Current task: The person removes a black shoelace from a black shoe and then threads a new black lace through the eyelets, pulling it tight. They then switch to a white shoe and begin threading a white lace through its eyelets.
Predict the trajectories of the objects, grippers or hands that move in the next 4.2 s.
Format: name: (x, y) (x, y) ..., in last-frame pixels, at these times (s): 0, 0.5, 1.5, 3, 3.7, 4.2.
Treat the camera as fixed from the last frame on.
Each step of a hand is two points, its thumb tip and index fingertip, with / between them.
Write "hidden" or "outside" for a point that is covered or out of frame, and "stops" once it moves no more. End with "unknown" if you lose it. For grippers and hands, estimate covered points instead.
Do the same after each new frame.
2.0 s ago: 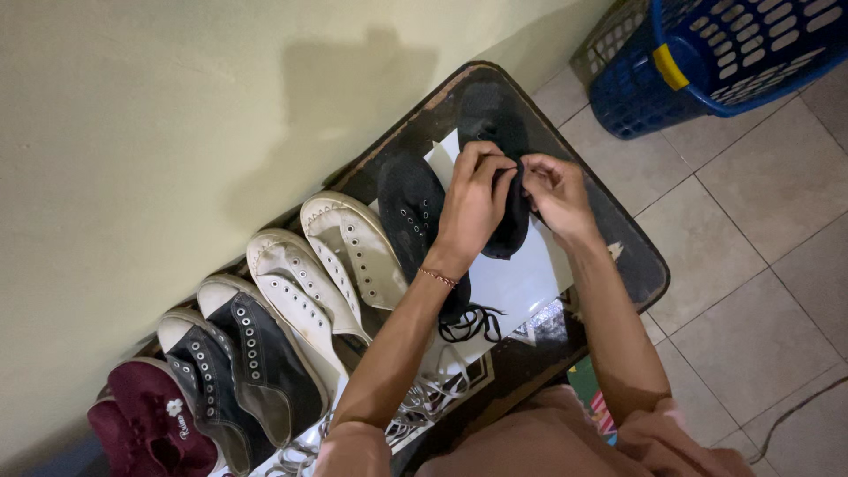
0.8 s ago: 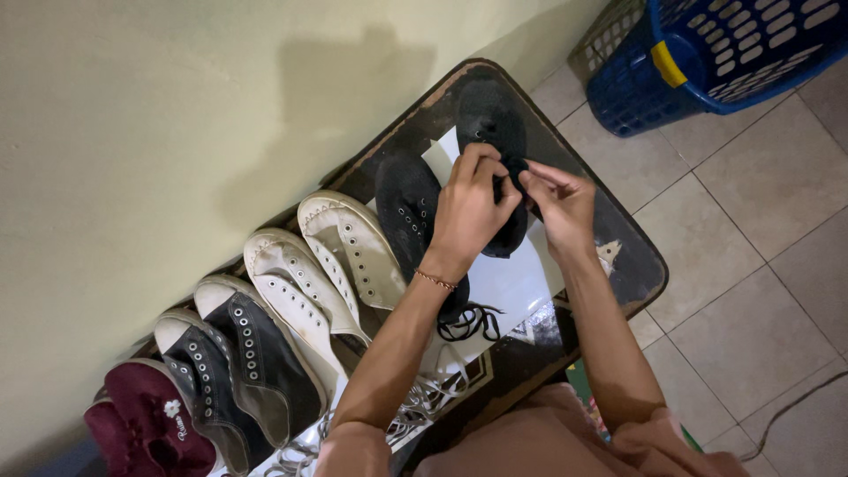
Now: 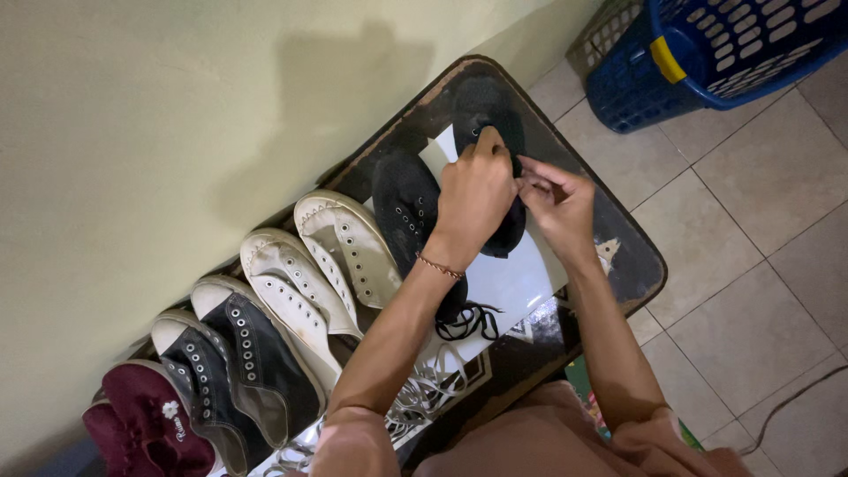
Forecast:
black shoelace: (517, 167) (515, 165) (515, 164) (505, 172) (499, 163) (499, 150)
left hand: (504, 177)/(496, 165) (509, 173)/(504, 170) (507, 167)/(506, 164) (483, 179)/(473, 179) (468, 166)/(467, 172) (453, 164)/(458, 175)
right hand: (519, 185)/(521, 161) (520, 172)/(516, 164) (521, 171)/(517, 170) (526, 190)/(534, 163) (535, 162)/(528, 165) (554, 178)/(555, 195)

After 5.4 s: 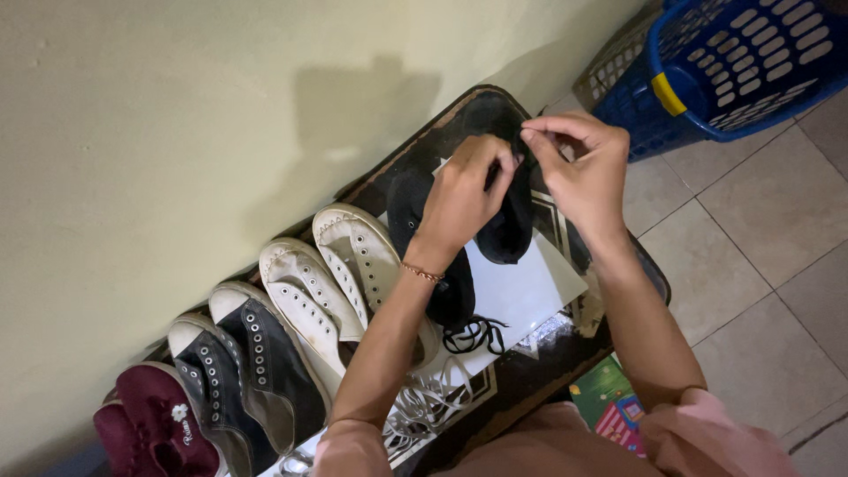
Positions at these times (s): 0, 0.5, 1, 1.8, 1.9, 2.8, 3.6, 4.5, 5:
black shoelace: (519, 148) (520, 160) (523, 176) (505, 170) (504, 170) (507, 174) (516, 165) stops
left hand: (511, 163)/(503, 158) (512, 189)/(512, 165) (520, 198)/(520, 178) (428, 177)/(423, 179) (416, 179)/(410, 184) (480, 188)/(477, 189) (502, 170)/(506, 159) (509, 174)/(507, 164) (509, 173)/(508, 164)
right hand: (529, 132)/(528, 123) (543, 167)/(539, 159) (547, 172)/(535, 168) (580, 160)/(579, 148) (578, 163)/(577, 153) (538, 175)/(538, 171) (524, 176)/(524, 164) (519, 172)/(523, 163) (516, 182)/(519, 171)

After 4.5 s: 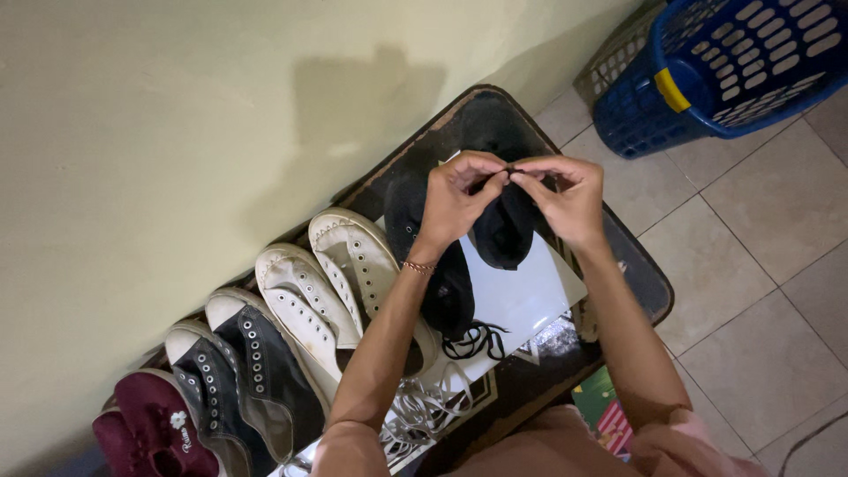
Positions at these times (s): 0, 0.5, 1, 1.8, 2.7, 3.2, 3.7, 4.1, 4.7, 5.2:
black canvas shoe: (500, 182) (500, 182) (500, 182) (500, 182) (501, 173) (512, 165) (497, 165) stops
black shoelace: (474, 341) (474, 341) (474, 341) (474, 341) (474, 341) (474, 341) (468, 346) (481, 329) (493, 321) (483, 343)
left hand: (504, 177)/(501, 167) (504, 176)/(502, 167) (505, 191)/(503, 178) (486, 194)/(480, 187) (514, 221)/(483, 201) (508, 232)/(493, 208) (448, 359)/(442, 341) (451, 350)/(441, 320) (459, 329)/(465, 310) (474, 331)/(476, 319)
right hand: (514, 175)/(518, 166) (511, 186)/(513, 174) (513, 191)/(516, 178) (512, 159)/(521, 151) (549, 216)/(553, 198) (573, 206)/(578, 196) (491, 347)/(487, 332) (508, 338)/(503, 326) (510, 319)/(523, 315) (482, 327)/(476, 311)

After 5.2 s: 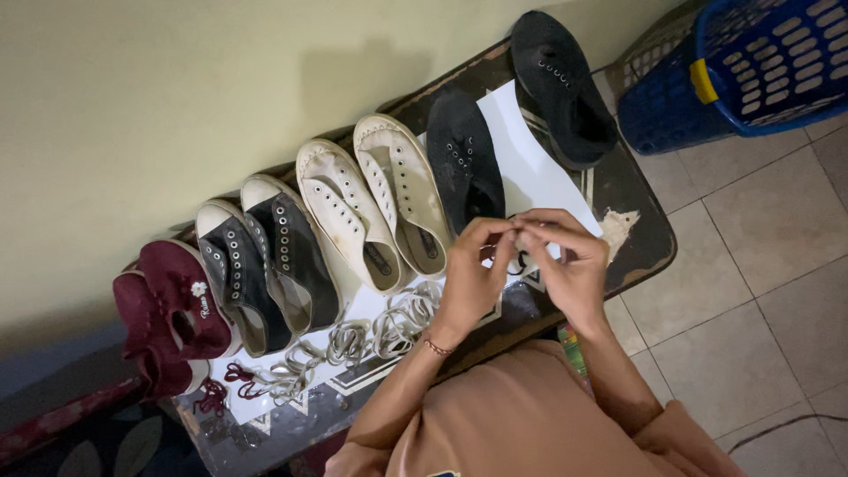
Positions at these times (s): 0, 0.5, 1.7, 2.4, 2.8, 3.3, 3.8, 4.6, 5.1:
black canvas shoe: (465, 167) (469, 168) (487, 171) stops
black shoelace: (515, 254) (525, 234) (529, 223) (534, 226) (535, 225) (535, 225) (533, 221) (517, 169) (512, 202)
left hand: (514, 236)/(518, 226) (502, 168)/(463, 149) (502, 156)/(495, 144) (489, 159)/(504, 142) (497, 154)/(497, 142) (498, 154)/(497, 145) (497, 165)/(492, 160) (464, 154)/(464, 141) (461, 156)/(463, 145)
right hand: (523, 234)/(520, 218) (525, 167)/(524, 162) (524, 142)/(526, 132) (524, 140)/(525, 135) (522, 142)/(521, 134) (517, 141)/(517, 133) (506, 148)/(504, 136) (537, 99)/(536, 97) (486, 153)/(489, 149)

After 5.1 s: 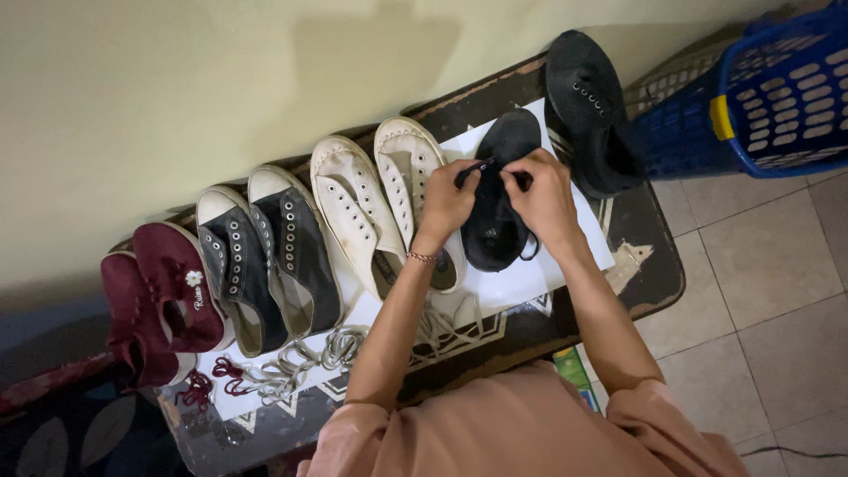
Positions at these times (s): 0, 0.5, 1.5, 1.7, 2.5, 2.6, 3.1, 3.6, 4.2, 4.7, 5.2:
black shoelace: (523, 223) (520, 220) (522, 220) (522, 220) (482, 149) (474, 142) (459, 138) (528, 177) (527, 161) (555, 171) (545, 173)
left hand: (476, 172)/(479, 162) (474, 169)/(475, 160) (478, 170)/(477, 162) (481, 167)/(481, 163) (469, 141)/(467, 145) (457, 130)/(454, 134) (380, 102)/(383, 104) (446, 166)/(433, 170) (445, 171)/(437, 179) (479, 172)/(478, 128) (494, 164)/(489, 163)
right hand: (503, 173)/(506, 169) (504, 163)/(510, 160) (504, 160)/(508, 158) (508, 161)/(507, 157) (499, 202)/(532, 165) (506, 212)/(532, 170) (524, 205)/(547, 154) (563, 186)/(562, 192) (588, 166)/(593, 155) (684, 222)/(699, 216) (552, 177)/(560, 166)

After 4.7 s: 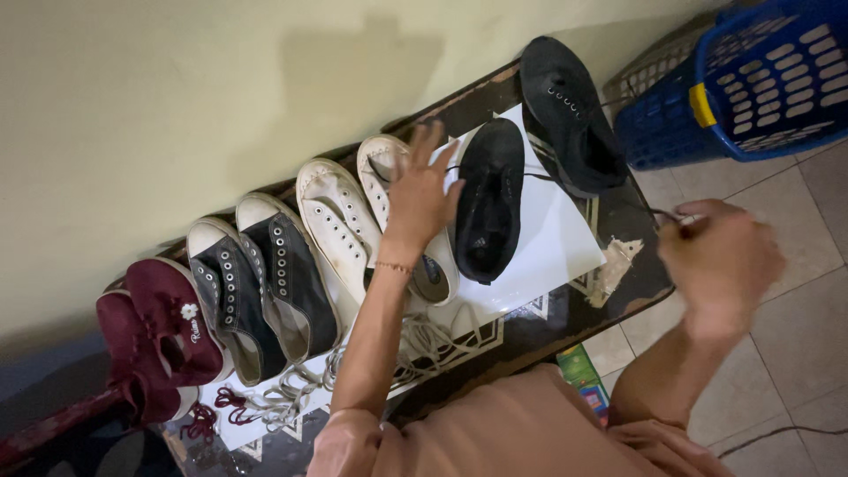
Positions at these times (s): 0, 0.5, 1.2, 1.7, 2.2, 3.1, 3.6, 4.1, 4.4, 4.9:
black shoelace: (537, 176) (527, 179) (529, 175) (539, 168) (546, 139) (496, 173) (494, 172) (477, 175) stops
left hand: (462, 184)/(457, 141) (476, 174)/(471, 173) (443, 170)/(439, 186) (493, 130)/(507, 124) (524, 93)/(528, 66) (478, 170)/(470, 169) (473, 167)/(448, 137) (473, 198)/(469, 188) (470, 190)/(464, 182) (471, 191)/(465, 182)
right hand: (668, 219)/(682, 211) (534, 183)/(542, 171) (586, 209)/(593, 224) (608, 150)/(621, 140) (583, 89)/(578, 87) (521, 179)/(526, 170) (529, 173)/(531, 159) (508, 183)/(507, 169) (503, 183)/(505, 174) (495, 179)/(498, 174)

